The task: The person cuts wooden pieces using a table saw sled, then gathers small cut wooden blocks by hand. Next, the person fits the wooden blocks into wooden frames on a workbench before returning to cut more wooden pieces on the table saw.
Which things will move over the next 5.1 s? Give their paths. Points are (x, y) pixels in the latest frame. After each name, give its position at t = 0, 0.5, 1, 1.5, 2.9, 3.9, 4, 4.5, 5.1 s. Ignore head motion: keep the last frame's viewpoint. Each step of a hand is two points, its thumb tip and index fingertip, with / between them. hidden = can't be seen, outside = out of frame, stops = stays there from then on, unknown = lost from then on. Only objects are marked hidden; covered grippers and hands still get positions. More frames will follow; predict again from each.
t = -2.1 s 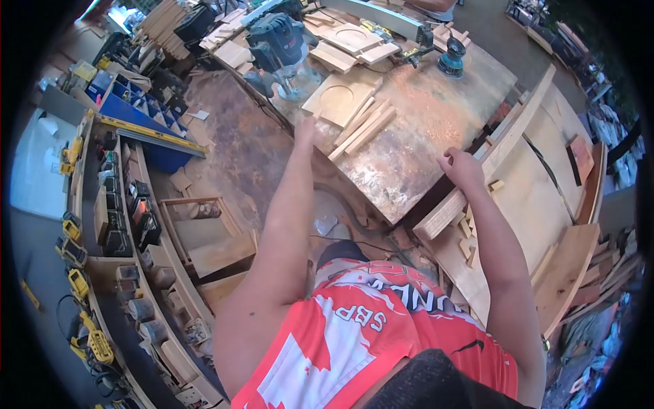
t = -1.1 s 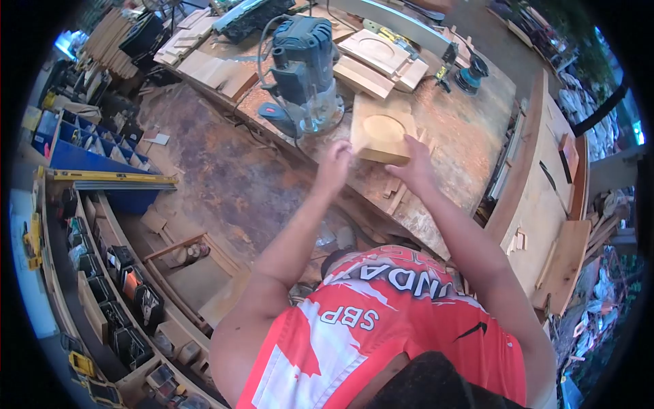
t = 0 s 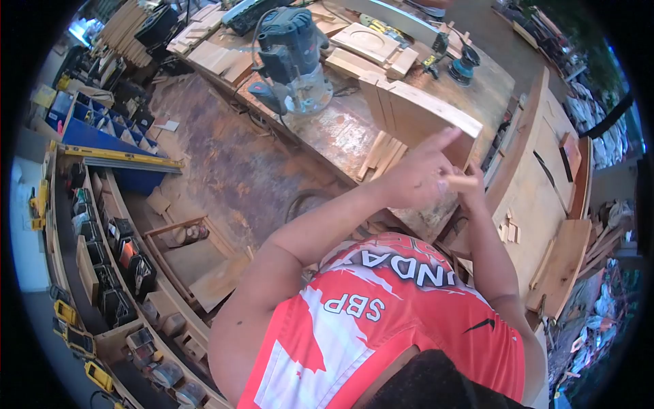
wooden board with round recess: (419, 121) (469, 123) (449, 117) (439, 98) stops
small wooden block: (462, 181) (357, 144) (327, 148) (334, 156) (332, 202) (274, 165) (276, 160) (337, 131) (367, 113)
left hand: (440, 180)/(442, 171) (352, 150)/(354, 147) (322, 151)/(325, 150) (326, 158)/(326, 158) (321, 203)/(320, 200) (270, 171)/(269, 163) (274, 168)/(272, 160) (337, 131)/(343, 122) (365, 113)/(366, 108)
right hand: (449, 166)/(449, 155) (482, 163)/(482, 154) (451, 146)/(464, 128) (437, 122)/(451, 109) (453, 201)/(459, 184) (276, 155)/(279, 153) (278, 154)/(280, 152) (422, 93)/(418, 95) (479, 64)/(478, 66)

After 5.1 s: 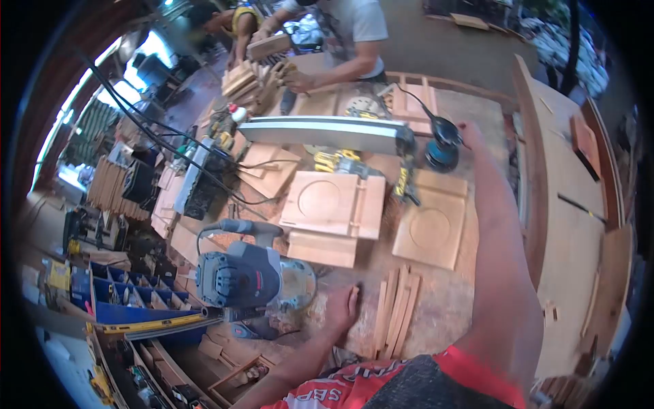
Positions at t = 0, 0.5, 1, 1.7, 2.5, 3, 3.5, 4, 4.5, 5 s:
wooden panel with two rails: (414, 104) (414, 104) (466, 119) (487, 132) (510, 184) (469, 312) (449, 348) (517, 183) (491, 105) (425, 106)
small wooden block: (357, 289) (356, 291) (356, 292) (366, 279) (393, 244) (340, 307) (336, 321) (362, 295) (355, 304) (356, 301)
left hand: (354, 292)/(354, 282) (356, 293)/(356, 283) (356, 292)/(356, 282) (355, 293)/(354, 282) (391, 247)/(384, 233) (351, 311)/(324, 304) (359, 315)/(328, 309) (363, 299)/(349, 295) (360, 305)/(355, 298) (362, 304)/(353, 297)
right hand: (457, 122)/(457, 123) (435, 118)/(433, 116) (483, 131)/(486, 126) (483, 132)/(488, 138) (501, 244)/(515, 201) (467, 335)/(500, 263) (456, 344)/(487, 271) (514, 197)/(522, 173) (490, 106)/(497, 108) (441, 108)/(438, 114)

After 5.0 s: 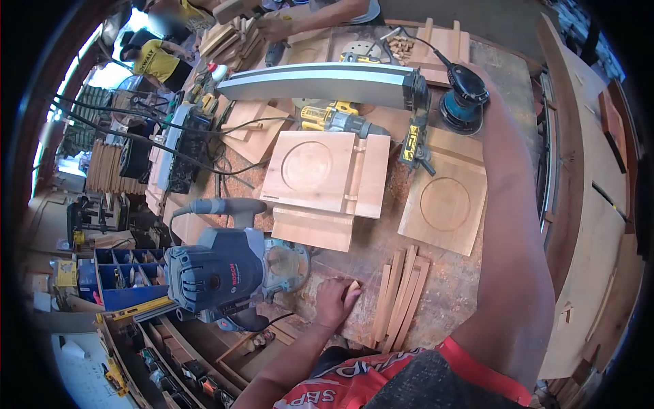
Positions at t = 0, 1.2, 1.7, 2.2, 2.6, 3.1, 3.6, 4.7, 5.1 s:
wooden panel with two rails: (441, 51) (455, 70) (455, 70) (455, 70) (455, 70) (455, 70) (455, 70) hidden hidden
small wooden block: (355, 286) hidden (516, 401) hidden hidden hidden hidden (523, 389) (427, 350)
bundle of long wooden strips: (400, 299) (361, 245) (340, 250) stops
handful of small wooden blocks: hidden (545, 355) (545, 355) (546, 346) (545, 344) (543, 353) (574, 331) (562, 400) outside
left hand: (361, 290)/(351, 281) (399, 313)/(394, 298) (518, 400)/(524, 389) outside/(485, 407) outside/(471, 407) outside outside (523, 393)/(527, 376) (430, 353)/(424, 343)
right hand: (459, 55)/(456, 63) outside/(502, 407) (536, 347)/(557, 316) (544, 339)/(555, 315) (544, 332)/(552, 314) (536, 337)/(543, 322) (566, 312)/(576, 295) (569, 381)/(573, 353) outside/(490, 398)

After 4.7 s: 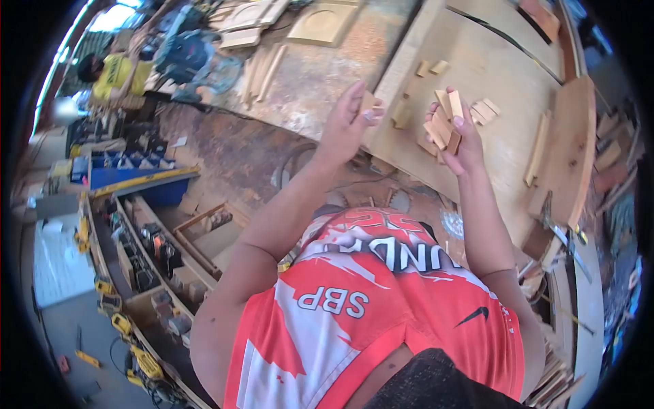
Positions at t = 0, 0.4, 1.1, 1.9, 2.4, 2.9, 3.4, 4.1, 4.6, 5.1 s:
small wooden block: (368, 102) (299, 108) (282, 95) (266, 84) (264, 83) (262, 82) (262, 82) hidden hidden hidden
handful of small wooden blocks: (445, 123) (320, 123) (276, 75) (291, 90) (293, 92) (293, 93) (294, 89) (288, 82) (284, 81) (280, 80)
small wooden block: hidden hidden hidden hidden hidden hidden hidden hidden (362, 121) (451, 117)
left hand: (371, 111)/(363, 82) (300, 110)/(296, 101) (270, 83)/(268, 83) (268, 90)/(269, 77) (278, 96)/(280, 85) (279, 104)/(278, 96) (272, 105)/(270, 94) (279, 97)/(272, 75) (297, 82)/(298, 73) (279, 106)/(275, 92)
right hand: (454, 115)/(444, 88) (318, 114)/(317, 92) (272, 84)/(285, 68) (289, 85)/(295, 88) (297, 70)/(293, 77) (290, 78)/(294, 78) (290, 74)/(294, 75) (276, 69)/(282, 58) (318, 81)/(324, 76) (450, 129)/(457, 115)

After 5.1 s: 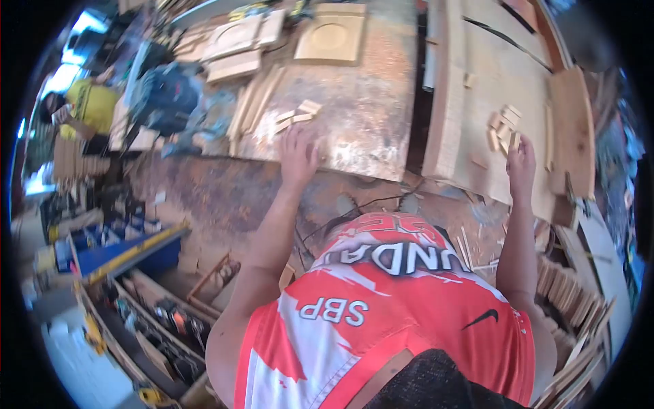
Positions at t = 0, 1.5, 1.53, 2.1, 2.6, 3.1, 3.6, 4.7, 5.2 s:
small wooden block: hidden (513, 122) (507, 124) (315, 112) (330, 110) (330, 110) (330, 110) hidden hidden
small wooden block: hidden (496, 141) (496, 141) (496, 141) (492, 137) (457, 140) (458, 130) (313, 108) (327, 129)
left hand: (317, 144)/(310, 128) (352, 131)/(343, 111) (350, 128)/(343, 108) (314, 123)/(310, 108) (344, 153)/(342, 135) (355, 140)/(349, 124) (355, 140)/(350, 125) (316, 133)/(300, 114) (318, 133)/(310, 115)
right hand: (505, 146)/(507, 132) (513, 135)/(515, 126) (499, 131)/(500, 120) (325, 125)/(326, 107) (495, 149)/(498, 141) (461, 152)/(474, 126) (462, 144)/(467, 124) (314, 109)/(317, 99) (495, 124)/(503, 118)

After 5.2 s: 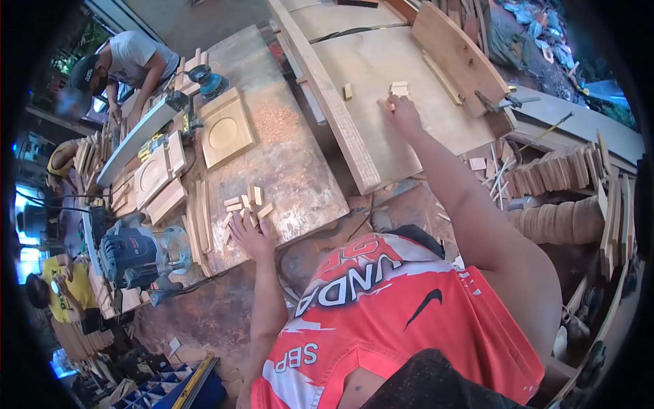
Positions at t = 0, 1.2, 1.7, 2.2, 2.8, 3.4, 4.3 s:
small wooden block: (347, 91) (347, 91) (343, 103) (334, 66) (254, 180) hidden hidden
left hand: (260, 218)/(245, 208) (263, 218)/(247, 207) (263, 216)/(247, 205) (262, 217)/(243, 208) (259, 223)/(239, 213) (255, 227)/(225, 201) (244, 227)/(234, 206)
right hand: (389, 108)/(392, 98) (333, 76)/(328, 68) (355, 103)/(343, 94) (331, 82)/(334, 76) (256, 184)/(259, 171) (261, 220)/(232, 196) (254, 207)/(243, 195)

